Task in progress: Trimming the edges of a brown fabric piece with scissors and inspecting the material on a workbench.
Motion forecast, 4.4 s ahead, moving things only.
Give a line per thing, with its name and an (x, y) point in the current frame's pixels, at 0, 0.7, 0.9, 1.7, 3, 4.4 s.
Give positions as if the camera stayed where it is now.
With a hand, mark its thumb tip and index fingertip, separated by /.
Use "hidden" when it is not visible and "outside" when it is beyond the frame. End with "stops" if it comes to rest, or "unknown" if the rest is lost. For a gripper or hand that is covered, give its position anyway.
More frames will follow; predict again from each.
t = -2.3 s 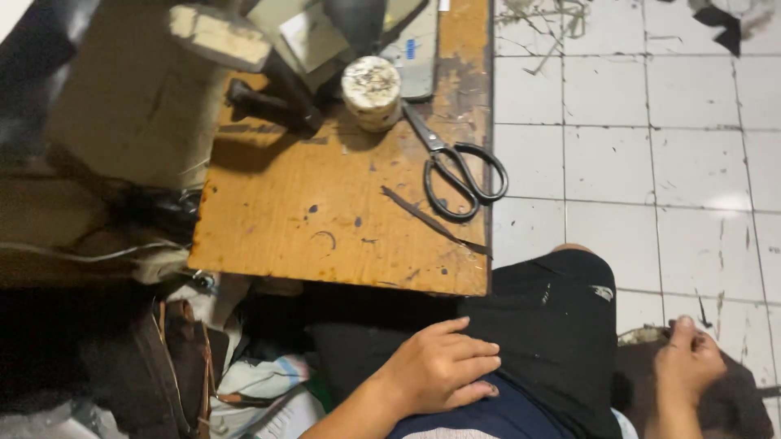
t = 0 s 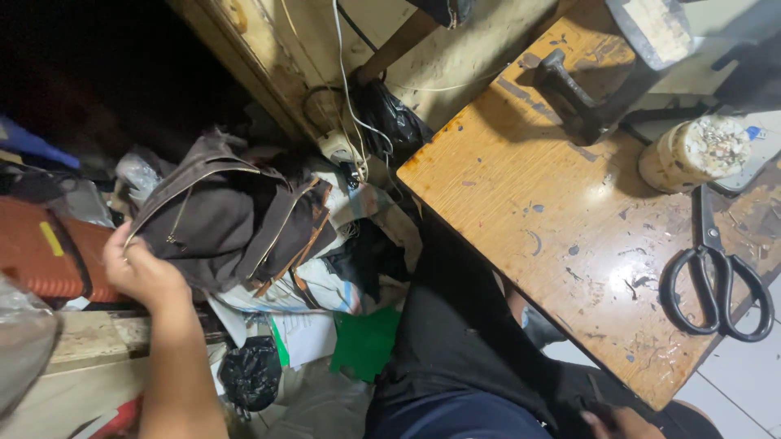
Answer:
dark brown fabric piece with zipper: (201, 219) (387, 314) (526, 387) outside outside outside
left hand: (137, 245)/(131, 223) (267, 303)/(279, 276) (381, 424)/(395, 349) (576, 417)/(579, 407) outside/(588, 434) (568, 388)/(572, 383)
right hand: (574, 414)/(589, 419) (546, 339)/(512, 305) (572, 305)/(550, 323) outside outside outside

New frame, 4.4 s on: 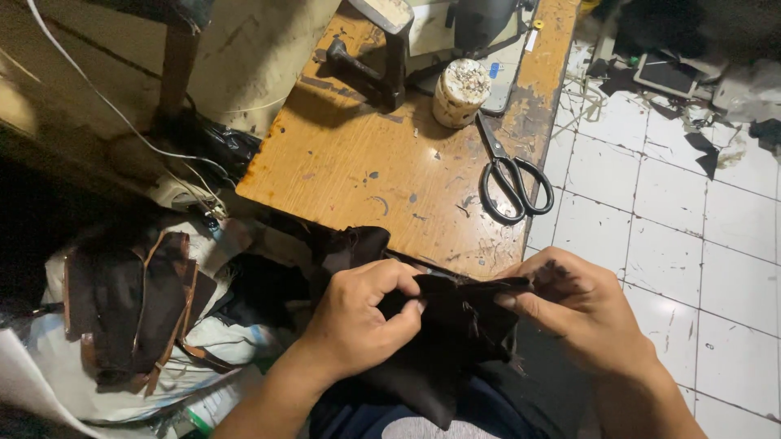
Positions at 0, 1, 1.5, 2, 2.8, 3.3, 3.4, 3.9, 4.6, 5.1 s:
black-handled scissors: (505, 169) (505, 169) (505, 169) (505, 169) (505, 169) (505, 169) (505, 169) (507, 170) (553, 280) (545, 322)
dark brown fabric piece with zipper: (427, 329) (431, 312) (435, 312) (441, 313) (472, 340) (481, 344) (482, 348) (470, 324) (465, 320) (474, 338)
left hand: (414, 301)/(413, 294) (434, 280)/(438, 274) (451, 275)/(433, 276) (453, 276)/(436, 278) (482, 315)/(490, 283) (506, 310)/(504, 303) (511, 325)/(505, 301) (479, 288)/(477, 280) (462, 279)/(462, 279) (482, 299)/(478, 295)
right hand: (514, 297)/(513, 289) (493, 271)/(499, 259) (495, 272)/(496, 260) (498, 274)/(497, 257) (508, 293)/(510, 292) (515, 297)/(515, 298) (517, 299)/(514, 298) (516, 209)/(536, 203) (534, 299)/(547, 295) (536, 365)/(552, 310)

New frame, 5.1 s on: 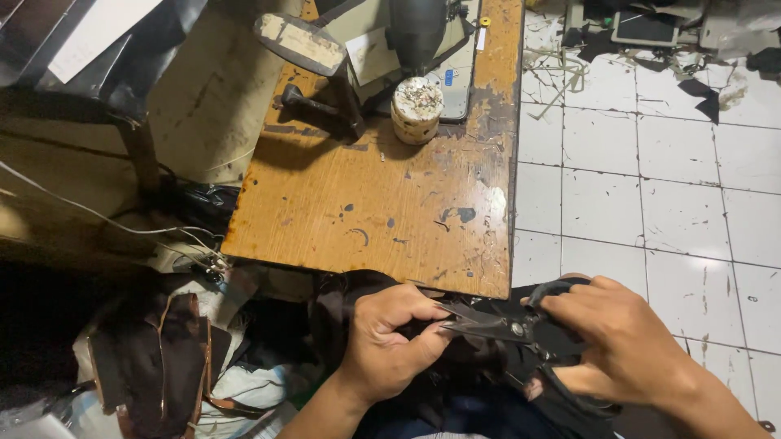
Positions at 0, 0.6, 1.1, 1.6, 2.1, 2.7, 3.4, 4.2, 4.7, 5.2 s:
black-handled scissors: (527, 332) (526, 327) (464, 216) (441, 230) stops
dark brown fabric piece with zipper: (449, 366) (450, 365) (427, 367) (391, 368) (437, 369) (426, 302) (392, 245) (370, 239) (385, 254) (379, 232)
left hand: (451, 325)/(448, 320) (447, 319)/(447, 316) (449, 322)/(449, 319) (322, 379)/(355, 273) (304, 345)/(349, 323) (248, 331)/(268, 316) (275, 311)/(250, 270) (190, 372)/(188, 353) unknown
right hand: (528, 376)/(536, 314) (537, 366)/(546, 311) (470, 242)/(478, 210) (446, 415)/(461, 410) (491, 391)/(483, 362) (476, 228)/(462, 170) (455, 176)/(449, 145) (490, 161)/(488, 147) (518, 170)/(526, 163) (562, 138)/(558, 134)

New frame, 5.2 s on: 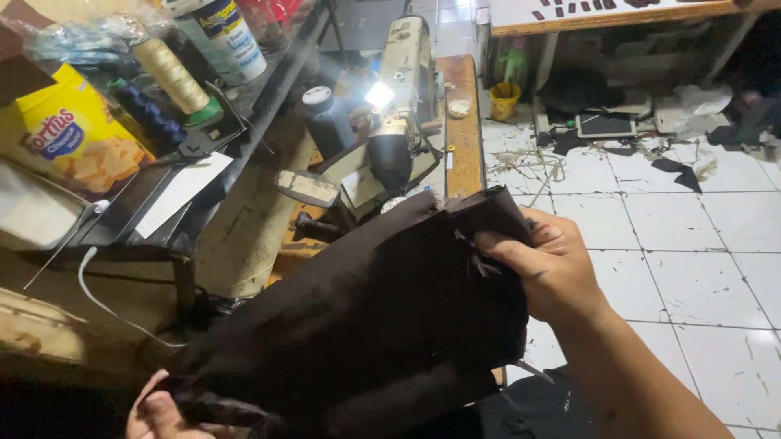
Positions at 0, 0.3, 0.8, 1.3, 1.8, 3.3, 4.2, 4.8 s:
dark brown fabric piece with zipper: (366, 323) (377, 300) (334, 328) (307, 380) (336, 410) (358, 426) (349, 414) (336, 414)
left hand: (152, 390)/(157, 376) (164, 401)/(177, 385) outside outside outside/(266, 377) (359, 394)/(361, 377) (346, 425)/(351, 418) (352, 428)/(350, 424)
right hand: (484, 238)/(482, 236) (487, 218)/(486, 206) (429, 215)/(424, 200) (335, 268)/(339, 249) (368, 378)/(345, 358) (405, 373)/(391, 353) (402, 386)/(395, 377) (418, 405)/(412, 394)

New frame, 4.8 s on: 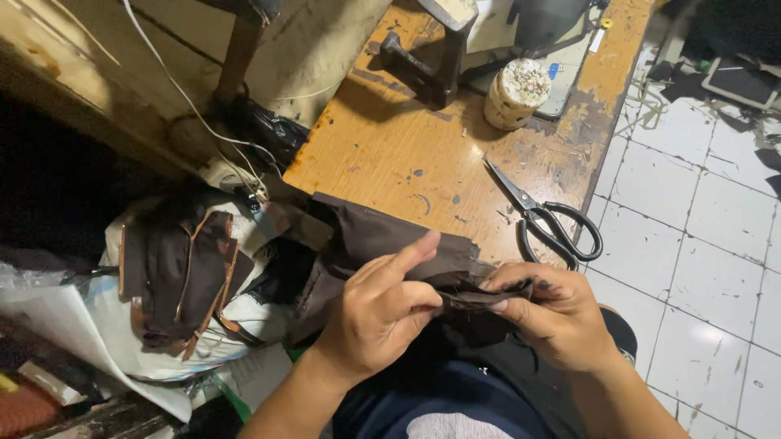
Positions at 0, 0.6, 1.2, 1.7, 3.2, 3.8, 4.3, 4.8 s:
black-handled scissors: (539, 216) (539, 216) (539, 216) (539, 216) (539, 216) (539, 216) (539, 215) (553, 230)
dark brown fabric piece with zipper: (409, 280) (406, 282) (407, 281) (423, 283) (453, 435) (476, 348) (472, 330) (481, 329)
left hand: (438, 305)/(433, 300) (448, 315)/(448, 313) (463, 312)/(445, 295) (455, 308)/(428, 305) (470, 390)/(475, 356) (467, 291)/(466, 279) (456, 269)/(454, 265) (452, 276)/(457, 272)
right hand: (495, 304)/(491, 292) (517, 303)/(504, 292) (513, 302)/(500, 292) (510, 304)/(507, 282) (485, 419)/(477, 394) (525, 256)/(525, 241) (541, 236)/(561, 237) (545, 254)/(565, 242)

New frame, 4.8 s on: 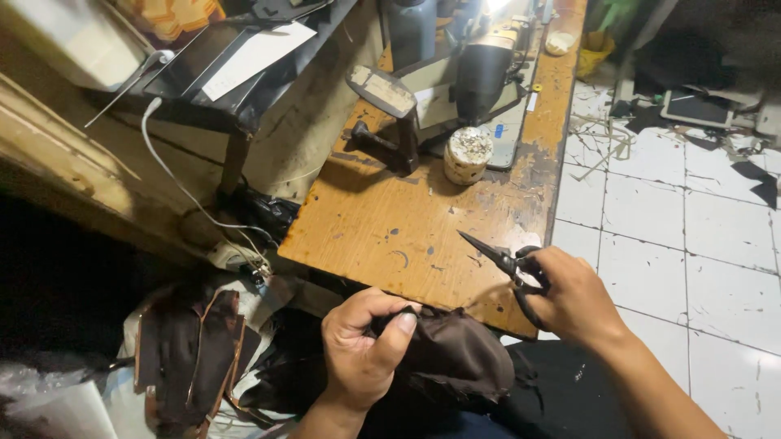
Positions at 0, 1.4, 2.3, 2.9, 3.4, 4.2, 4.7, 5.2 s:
black-handled scissors: (514, 267) (526, 350) (519, 343) (529, 272) (533, 203) (515, 186) stops
dark brown fabric piece with zipper: (439, 360) (460, 364) (454, 355) (450, 344) (447, 348) (417, 379) (398, 344) (440, 313)
left hand: (409, 315)/(414, 312) (461, 325)/(457, 325) (458, 316)/(450, 318) (444, 309)/(447, 307) (441, 313)/(442, 313) (461, 315)/(465, 305) (280, 316)/(254, 283) (310, 286)/(303, 277)
right hand: (514, 290)/(530, 277) (530, 396)/(538, 338) (522, 395)/(535, 339) (527, 306)/(543, 278) (535, 220)/(552, 227) (458, 340)/(472, 347) (482, 346)/(473, 337) (580, 299)/(583, 305)

